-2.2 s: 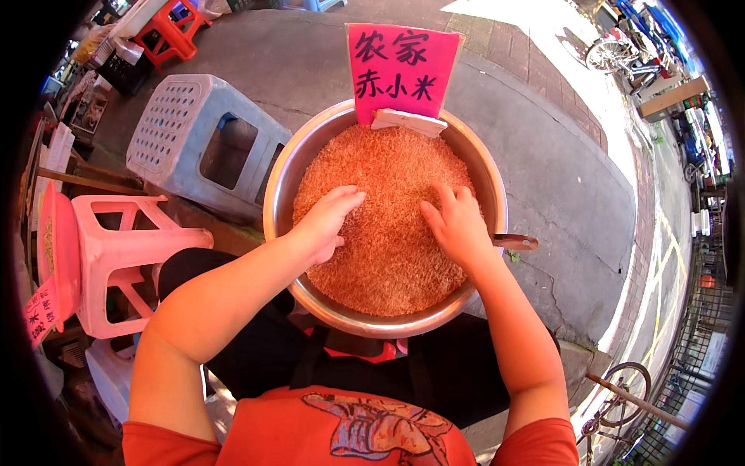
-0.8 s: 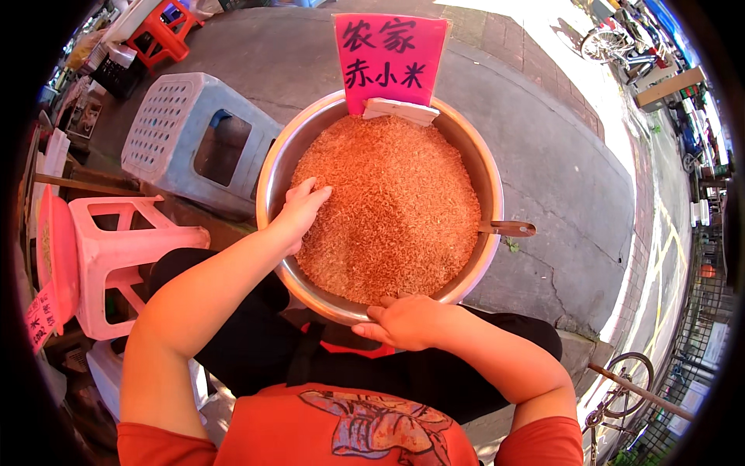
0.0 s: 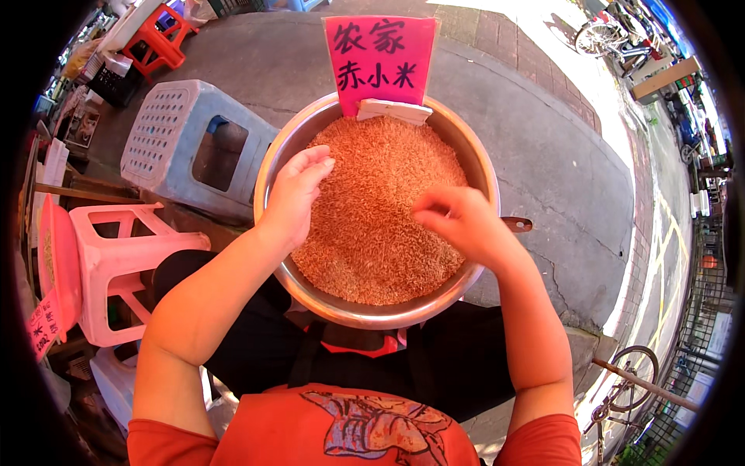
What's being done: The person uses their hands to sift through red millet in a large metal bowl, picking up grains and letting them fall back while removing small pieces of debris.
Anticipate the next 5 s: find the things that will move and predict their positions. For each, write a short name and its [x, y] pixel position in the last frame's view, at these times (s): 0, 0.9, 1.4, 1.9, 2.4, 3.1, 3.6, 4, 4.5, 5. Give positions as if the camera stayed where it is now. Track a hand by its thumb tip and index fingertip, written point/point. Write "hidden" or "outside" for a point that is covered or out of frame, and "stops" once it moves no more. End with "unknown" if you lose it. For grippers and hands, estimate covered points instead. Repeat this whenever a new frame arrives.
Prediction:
left hand: [329, 161]/[331, 147] [328, 182]/[325, 159] [328, 173]/[327, 159] [329, 175]/[330, 163] [330, 176]/[331, 167] [330, 177]/[332, 169] [328, 176]/[330, 167] [326, 189]/[327, 169] stops
right hand: [424, 216]/[422, 212] [443, 188]/[442, 180] [443, 224]/[444, 215] [415, 224]/[412, 222] [417, 222]/[414, 221] [412, 216]/[414, 211] [446, 168]/[446, 169] [548, 147]/[533, 146] [424, 183]/[431, 170] [380, 253]/[375, 253]

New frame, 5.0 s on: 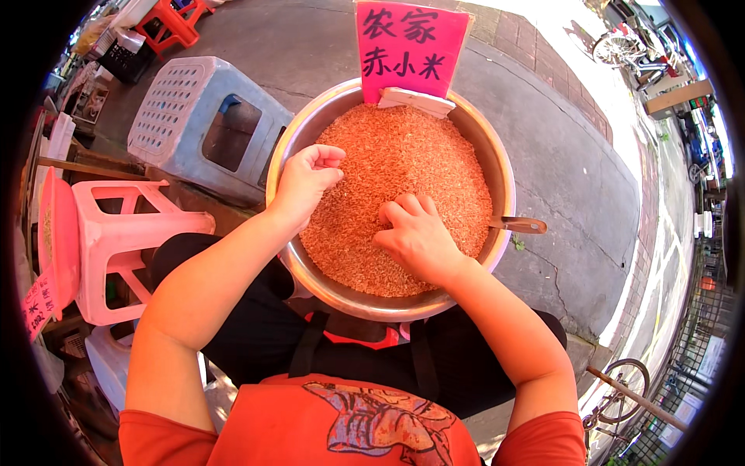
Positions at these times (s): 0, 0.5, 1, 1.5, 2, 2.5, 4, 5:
right hand: [392, 244]/[387, 244] [389, 231]/[391, 226] [404, 206]/[396, 203] [402, 206]/[388, 200] [428, 190]/[424, 172] [406, 219]/[406, 216] [462, 162]/[469, 159] [460, 222]/[452, 223]

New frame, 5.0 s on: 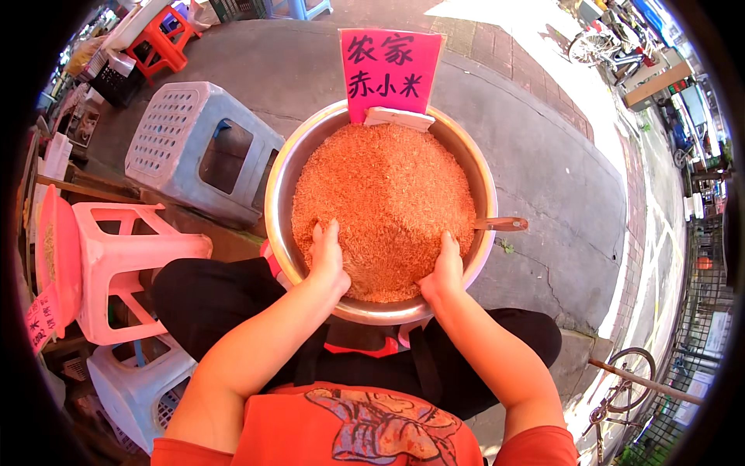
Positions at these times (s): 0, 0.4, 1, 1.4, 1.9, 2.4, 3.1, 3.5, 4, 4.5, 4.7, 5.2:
left hand: [330, 220]/[332, 219] [367, 189]/[372, 172] [359, 133]/[368, 141] [341, 123]/[347, 126] [400, 140]/[404, 149] [323, 188]/[307, 183] [352, 173]/[364, 175] [345, 181]/[352, 183] [351, 179]/[358, 182] stops
right hand: [446, 227]/[439, 229] [438, 192]/[422, 183] [447, 159]/[437, 163] [451, 150]/[447, 153] [427, 149]/[413, 150] [452, 204]/[454, 199] [414, 178]/[403, 166] [412, 273]/[414, 268] [412, 275]/[413, 271] [416, 236]/[411, 225] [413, 235]/[405, 223] [403, 233]/[410, 232]

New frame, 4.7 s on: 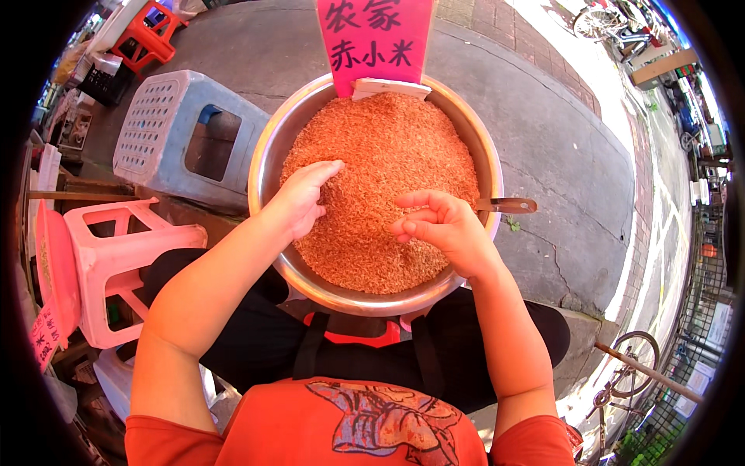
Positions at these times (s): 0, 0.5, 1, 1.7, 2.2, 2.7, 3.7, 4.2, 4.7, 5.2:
left hand: [337, 160]/[347, 161] [340, 161]/[349, 162] [338, 162]/[348, 164] [338, 165]/[348, 166] [335, 167]/[345, 167] [334, 168]/[346, 169] [362, 147]/[368, 140] [311, 197]/[301, 195] [354, 181]/[365, 179] [317, 129]/[307, 132]
right hand: [408, 221]/[400, 207] [398, 218]/[407, 216] [524, 151]/[510, 152] [375, 195]/[372, 191] [568, 132]/[553, 127] [366, 188]/[362, 180] [414, 149]/[407, 145] [453, 211]/[460, 207] [427, 193]/[414, 185] [457, 139]/[463, 140]

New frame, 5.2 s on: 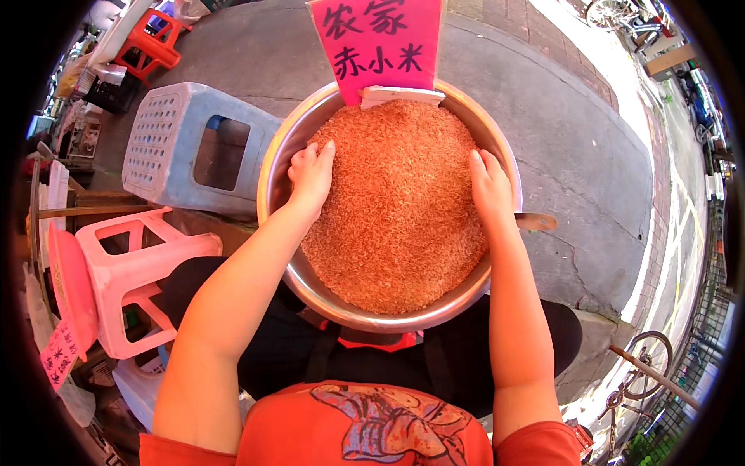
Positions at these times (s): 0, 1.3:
left hand: [327, 139]/[317, 141] [337, 117]/[346, 121]
right hand: [474, 149]/[480, 146] [467, 122]/[464, 130]

